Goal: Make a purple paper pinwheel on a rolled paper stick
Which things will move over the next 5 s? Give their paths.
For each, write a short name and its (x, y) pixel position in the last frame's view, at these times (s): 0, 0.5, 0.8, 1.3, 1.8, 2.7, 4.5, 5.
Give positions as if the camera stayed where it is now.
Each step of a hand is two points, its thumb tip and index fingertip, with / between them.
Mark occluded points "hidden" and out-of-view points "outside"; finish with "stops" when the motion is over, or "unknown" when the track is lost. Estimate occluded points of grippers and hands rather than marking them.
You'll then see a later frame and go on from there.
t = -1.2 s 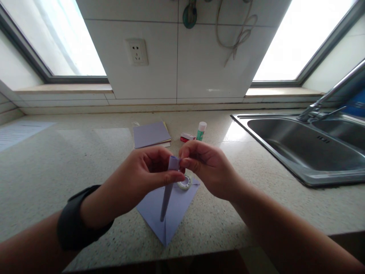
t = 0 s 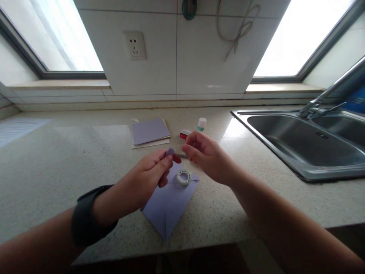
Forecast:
rolled purple paper stick: (169, 154) (155, 177) (164, 153) (165, 156) (166, 157) (165, 155) (162, 156) (165, 155)
small roll of clear tape: (183, 178) (181, 164) (177, 155) (179, 158) (178, 159) (174, 161) (176, 158) (176, 159)
left hand: (176, 155)/(178, 164) (167, 148)/(167, 161) (168, 157)/(166, 169) (171, 164)/(171, 172) (175, 168)/(170, 172) (181, 171)/(172, 163) (177, 164)/(174, 155) (169, 154)/(173, 155)
right hand: (178, 152)/(185, 153) (180, 174)/(184, 171) (181, 166)/(186, 164) (178, 174)/(181, 166) (177, 177)/(178, 155) (178, 160)/(178, 160) (181, 162)/(185, 165) (178, 164)/(184, 168)

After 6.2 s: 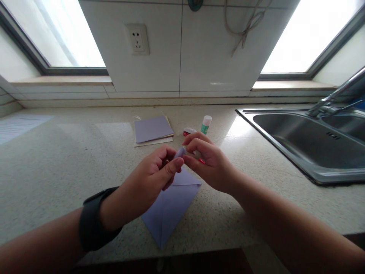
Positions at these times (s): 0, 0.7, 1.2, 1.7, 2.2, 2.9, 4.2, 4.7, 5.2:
rolled purple paper stick: (177, 156) (172, 172) (169, 192) (178, 150) (182, 151) (163, 174) (173, 154) (173, 156) (171, 157)
left hand: (184, 156)/(180, 165) (182, 154)/(185, 176) (184, 161)/(194, 190) (180, 155)/(173, 158) (182, 154)/(173, 163) (181, 154)/(181, 154) (180, 156)/(178, 151) (181, 159)/(182, 149) (178, 161)/(177, 155)
right hand: (181, 158)/(190, 160) (190, 168)/(185, 164) (191, 173)/(182, 153) (194, 144)/(191, 134) (194, 141)/(187, 135) (177, 156)/(177, 151) (173, 164)/(179, 153) (174, 169)/(181, 147) (175, 166)/(194, 146)

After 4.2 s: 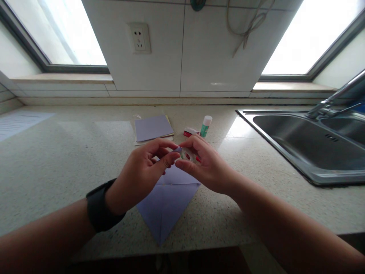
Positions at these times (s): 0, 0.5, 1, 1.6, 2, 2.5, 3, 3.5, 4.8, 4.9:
rolled purple paper stick: (173, 153) (174, 155) (172, 156) (173, 149) (167, 173) (176, 157) (166, 194) (164, 164) (163, 165) (163, 168)
small roll of clear tape: (187, 156) (189, 155) (195, 153) (191, 152) (190, 151) (191, 150) (187, 156) (178, 154) hidden hidden
left hand: (180, 156)/(179, 150) (182, 158)/(183, 148) (179, 160)/(178, 154) (178, 150)/(176, 152) (182, 151)/(185, 154) (182, 163)/(187, 149) (182, 158)/(180, 147) (173, 165)/(171, 168) (169, 165)/(173, 171) (170, 166)/(174, 172)
right hand: (174, 163)/(179, 152) (174, 168)/(182, 146) (176, 165)/(195, 145) (181, 160)/(186, 144) (179, 153)/(183, 149) (181, 156)/(186, 146) (187, 167)/(176, 150) (177, 158)/(180, 164) (178, 154)/(185, 167) (177, 155)/(186, 168)

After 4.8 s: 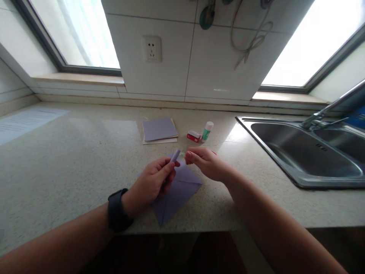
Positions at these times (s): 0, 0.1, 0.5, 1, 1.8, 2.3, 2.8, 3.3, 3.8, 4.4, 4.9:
rolled purple paper stick: (172, 162) (171, 164) (166, 172) (164, 168) (156, 167) (156, 167) (156, 168) (155, 167) (150, 158) (144, 156) (145, 156)
small roll of clear tape: hidden hidden (186, 159) (179, 163) (174, 162) (176, 160) (175, 162) (174, 160) (172, 157) (172, 157) (168, 149)
red-handled scissors: (206, 156) (206, 156) (206, 156) (200, 156) (198, 154) (193, 156) (193, 155) (194, 154) (192, 151) (194, 155) (203, 155)
left hand: (177, 162)/(179, 168) (178, 163)/(180, 169) (176, 160)/(182, 168) (172, 163)/(173, 168) (167, 160)/(164, 162) (166, 159)/(163, 162) (166, 161)/(162, 164) (165, 159)/(162, 163) (168, 161)/(166, 147) (157, 149)/(158, 144) (155, 144)/(157, 144)
right hand: (185, 153)/(189, 165) (184, 154)/(190, 166) (184, 157)/(185, 161) (208, 155)/(210, 156) (203, 163)/(205, 152) (196, 166)/(201, 156) (196, 161)/(201, 153) (198, 156)/(200, 155) (196, 155)/(199, 153) (196, 156)/(204, 158) (168, 152)/(169, 152)

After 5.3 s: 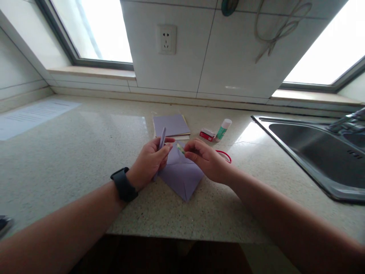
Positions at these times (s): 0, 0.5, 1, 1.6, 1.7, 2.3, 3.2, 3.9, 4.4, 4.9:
rolled purple paper stick: (160, 148) (166, 148) (167, 149) (165, 148) (165, 148) (168, 151) (170, 157) (185, 160) stops
small roll of clear tape: (181, 150) (183, 150) (185, 150) (185, 156) (185, 156) (201, 156) (208, 157) hidden hidden hidden
left hand: (175, 145)/(175, 142) (179, 150)/(181, 144) (180, 152)/(182, 146) (180, 153)/(177, 156) (180, 153)/(176, 157) (184, 153)/(179, 155) (175, 158)/(183, 145) (190, 159)/(192, 146) (190, 160)/(193, 149) (189, 159)/(191, 150)
right hand: (185, 154)/(185, 154) (186, 156)/(187, 156) (186, 156)/(189, 156) (186, 164)/(187, 161) (186, 165)/(187, 162) (191, 156)/(195, 156) (193, 156)/(192, 163) (189, 156)/(191, 163) (188, 156)/(186, 161) (187, 158)/(187, 162)

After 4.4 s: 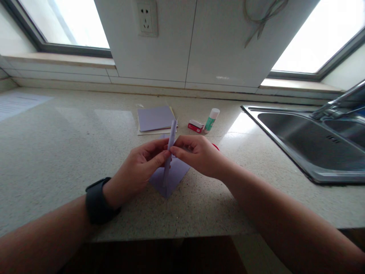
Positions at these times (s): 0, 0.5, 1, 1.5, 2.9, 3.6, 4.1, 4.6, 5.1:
rolled purple paper stick: (169, 153) (169, 153) (171, 156) (172, 155) (167, 144) (170, 148) (164, 147) stops
small roll of clear tape: hidden hidden hidden hidden hidden (187, 147) (178, 150) (181, 149) (178, 147)
left hand: (172, 153)/(176, 142) (171, 152)/(174, 143) (170, 151)/(171, 146) (173, 156)/(172, 147) (172, 150)/(170, 144) (173, 151)/(176, 149) (170, 148)/(171, 150) (166, 144)/(168, 149) (166, 143)/(169, 149)
right hand: (170, 149)/(170, 155) (169, 152)/(170, 156) (169, 154)/(171, 155) (169, 152)/(174, 151) (172, 144)/(180, 154) (170, 148)/(177, 155) (172, 149)/(182, 158) (175, 144)/(184, 157) (178, 150)/(178, 153)

